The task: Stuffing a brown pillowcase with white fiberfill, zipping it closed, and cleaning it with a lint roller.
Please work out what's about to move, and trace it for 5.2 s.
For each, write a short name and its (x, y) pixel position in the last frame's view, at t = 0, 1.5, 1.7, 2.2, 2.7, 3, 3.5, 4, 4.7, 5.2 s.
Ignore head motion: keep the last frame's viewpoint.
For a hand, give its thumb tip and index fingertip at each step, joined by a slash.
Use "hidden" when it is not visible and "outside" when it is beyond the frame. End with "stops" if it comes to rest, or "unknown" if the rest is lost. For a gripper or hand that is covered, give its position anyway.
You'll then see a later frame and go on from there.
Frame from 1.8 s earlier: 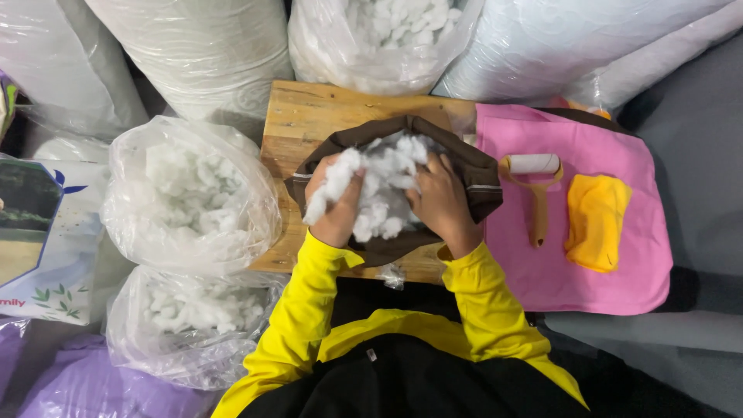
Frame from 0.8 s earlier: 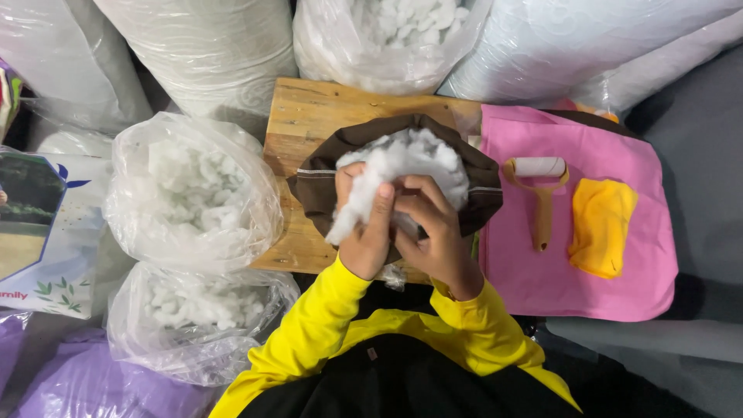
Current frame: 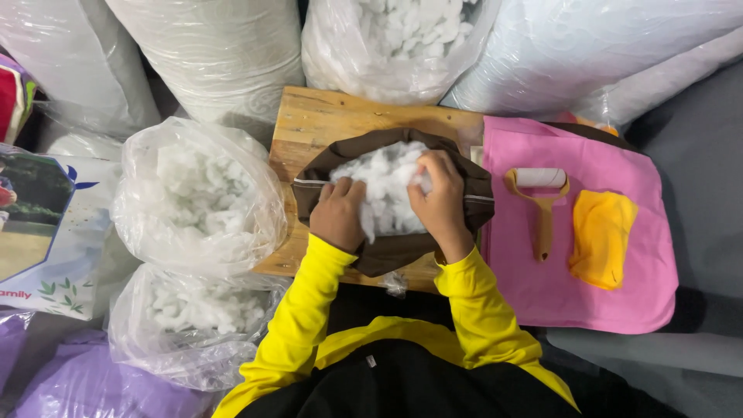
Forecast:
brown pillowcase: (394, 201) (392, 202) (394, 197) (412, 206) (420, 257) (419, 232) (437, 154) (449, 172) (444, 188) (444, 195)
clump of white fiberfill: (387, 188) (395, 193) (393, 191) (396, 193) (398, 244) (404, 217) (411, 176) hidden hidden hidden
left hand: (356, 206)/(360, 193) (289, 199)/(271, 186) (290, 202)/(319, 198) (260, 190)/(291, 178) (248, 196)/(259, 179) (225, 152)/(233, 131) (283, 174)/(285, 180) (357, 232)/(358, 217) (397, 265)/(400, 262) (397, 281)/(401, 279)
right hand: (419, 180)/(420, 174) (505, 195)/(502, 182) (493, 183)/(474, 183) (588, 203)/(546, 182) (630, 262)/(630, 246) (650, 201)/(647, 180) (620, 151)/(624, 139) (585, 189)/(609, 177) (410, 265)/(410, 267) (410, 288)/(418, 281)

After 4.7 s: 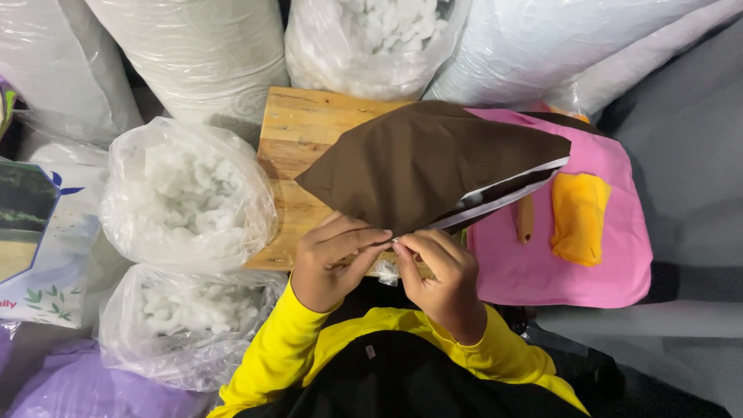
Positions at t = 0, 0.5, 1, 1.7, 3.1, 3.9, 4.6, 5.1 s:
brown pillowcase: (427, 166) (428, 173) (429, 174) (398, 222) (405, 206) (392, 189) (392, 172) (392, 183)
left hand: (388, 239)/(390, 235) (388, 253)/(392, 251) (400, 260)/(403, 263) (259, 274)/(294, 242) (345, 183)/(346, 176) (320, 153)/(273, 113) (374, 183)/(369, 152) (386, 166)/(369, 137)
right hand: (400, 241)/(400, 243) (401, 263)/(408, 256) (415, 259)/(412, 267) (548, 228)/(540, 231) (460, 215)/(466, 211) (495, 151)/(546, 118) (379, 191)/(383, 163) (410, 150)/(420, 128)

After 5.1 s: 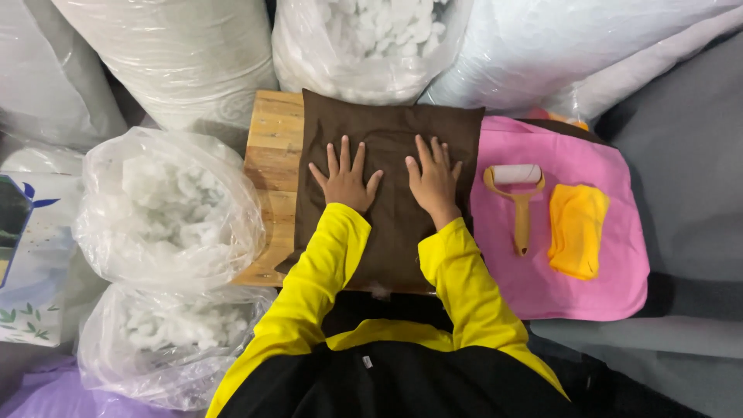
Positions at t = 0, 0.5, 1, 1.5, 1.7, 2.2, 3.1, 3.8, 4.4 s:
brown pillowcase: (388, 193) (391, 186) (391, 190) (403, 137) (395, 172) (376, 188) stops
lint roller with tan handle: (519, 197) (519, 197) (519, 197) (519, 197) (519, 197) (519, 197) (519, 197) (519, 197) (493, 184)
left hand: (381, 174)/(364, 143) (382, 232)/(365, 190) (347, 175)/(318, 153) (321, 191)/(307, 163) (302, 194)/(308, 177) (359, 183)/(350, 146) (357, 159)/(342, 124) (349, 231)/(318, 190) (358, 260)/(327, 225)
right hand: (406, 158)/(417, 134) (397, 216)/(402, 184) (442, 176)/(467, 158) (461, 196)/(462, 191) (478, 187)/(471, 168) (393, 199)/(395, 164) (393, 157)/(404, 122) (413, 222)/(424, 196) (486, 219)/(497, 190)

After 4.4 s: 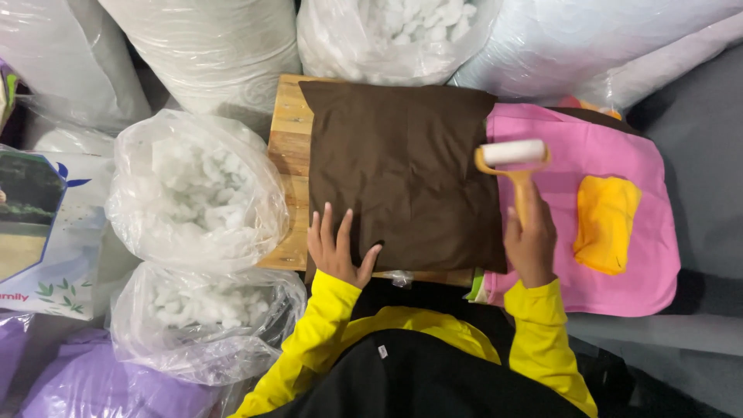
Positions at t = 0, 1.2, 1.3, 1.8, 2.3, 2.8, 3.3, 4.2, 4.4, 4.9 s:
brown pillowcase: (404, 178) (402, 183) (402, 183) (400, 182) (403, 186) (403, 188) (391, 187) (395, 183) (394, 174) (397, 192)
lint roller with tan handle: (519, 176) (423, 262) (440, 284) (409, 151) (428, 204) (472, 234) (461, 115) (429, 232) (388, 170) (427, 235)
left hand: (380, 249)/(350, 214) (393, 267)/(344, 208) (396, 270)/(350, 207) (411, 242)/(385, 197) (413, 254)/(382, 199) (432, 237)/(426, 194) (440, 261)/(423, 199) (357, 241)/(325, 209) (352, 236)/(325, 205) (337, 246)/(297, 207)
right hand: (510, 211)/(523, 182) (429, 295)/(421, 262) (451, 315)/(440, 279) (411, 175)/(411, 149) (425, 232)/(427, 200) (471, 259)/(474, 229) (455, 131)/(460, 110) (425, 258)/(424, 225) (394, 191)/(394, 164) (439, 255)/(432, 223)

